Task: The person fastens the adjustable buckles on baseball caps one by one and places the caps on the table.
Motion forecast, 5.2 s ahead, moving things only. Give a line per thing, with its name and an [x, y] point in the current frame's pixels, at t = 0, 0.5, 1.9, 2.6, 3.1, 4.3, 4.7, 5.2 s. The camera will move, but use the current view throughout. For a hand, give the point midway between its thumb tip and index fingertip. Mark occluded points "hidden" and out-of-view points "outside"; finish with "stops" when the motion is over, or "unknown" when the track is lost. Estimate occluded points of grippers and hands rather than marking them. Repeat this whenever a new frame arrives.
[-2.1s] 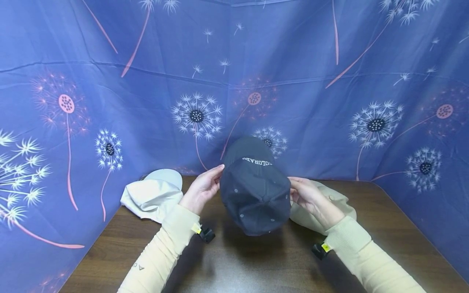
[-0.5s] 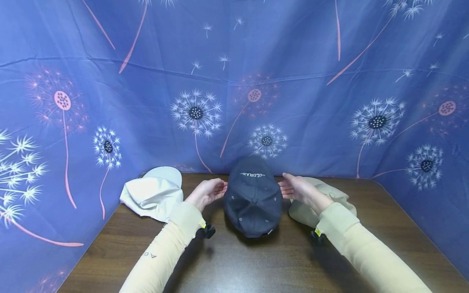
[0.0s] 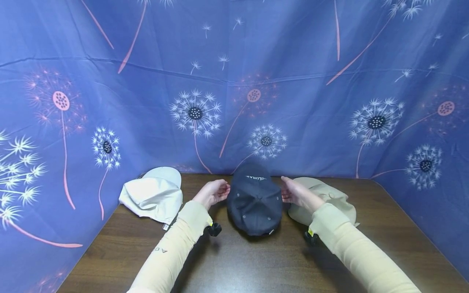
left hand: [233, 185] [236, 188] [230, 182] [214, 175] [191, 179] [131, 182] [127, 185] [127, 179]
right hand: [285, 185] [286, 186] [277, 170] [245, 169] [226, 177] [210, 191] [205, 195] [200, 198]

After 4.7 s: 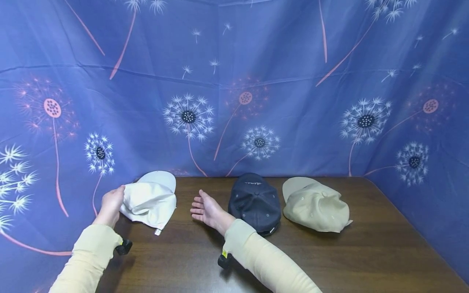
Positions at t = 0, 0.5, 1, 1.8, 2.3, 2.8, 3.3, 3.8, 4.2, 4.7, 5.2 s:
white baseball cap: [149, 200] [148, 200] [150, 201] [164, 203] [166, 203] [166, 203] [169, 204] [169, 203] [169, 202] [172, 199] [175, 196]
left hand: [121, 190] [121, 184] [124, 187] [140, 189] [132, 191] [133, 194] [139, 202] [142, 208] [143, 208] [143, 201] [144, 197]

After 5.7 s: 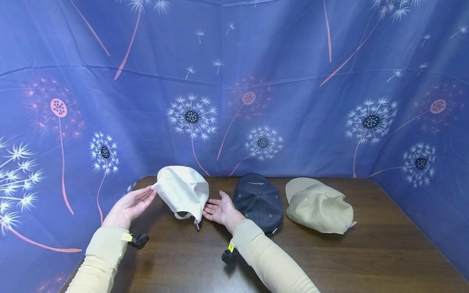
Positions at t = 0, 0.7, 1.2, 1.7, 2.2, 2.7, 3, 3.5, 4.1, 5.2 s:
white baseball cap: [182, 191] [187, 186] [186, 177] [186, 171] [185, 170] [186, 170] [187, 170] [188, 169] [188, 169] [189, 178]
left hand: [150, 189] [164, 183] [164, 170] [165, 162] [164, 158] [165, 158] [166, 158] [168, 156] [165, 157] [160, 160]
right hand: [217, 198] [216, 196] [214, 194] [212, 196] [211, 198] [208, 199] [207, 198] [207, 197] [214, 193] [225, 182]

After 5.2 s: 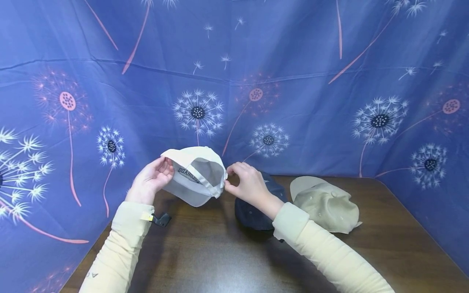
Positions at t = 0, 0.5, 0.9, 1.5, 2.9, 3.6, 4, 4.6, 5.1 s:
white baseball cap: [195, 174] [204, 181] [210, 190] [221, 198] [222, 198] [217, 192] stops
left hand: [166, 156] [173, 167] [176, 179] [183, 193] [193, 192] [247, 223] [249, 228] [251, 228] [252, 225]
right hand: [231, 179] [244, 175] [252, 183] [264, 187] [260, 186] stops

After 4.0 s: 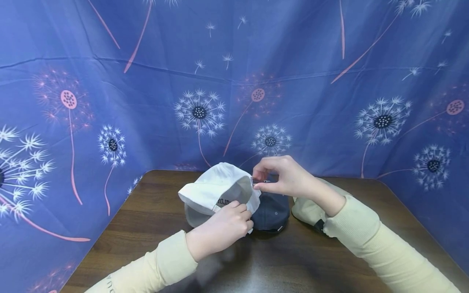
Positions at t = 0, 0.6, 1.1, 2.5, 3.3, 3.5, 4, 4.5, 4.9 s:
white baseball cap: [218, 193] [218, 194] [219, 193] [222, 204] [221, 204] [221, 204] [224, 208] stops
left hand: [251, 229] [252, 229] [253, 226] [244, 190] [244, 190] [244, 189] [241, 188] stops
right hand: [260, 185] [260, 185] [261, 185] [258, 188] [255, 188] [254, 189] [251, 188] [248, 188] [247, 187]

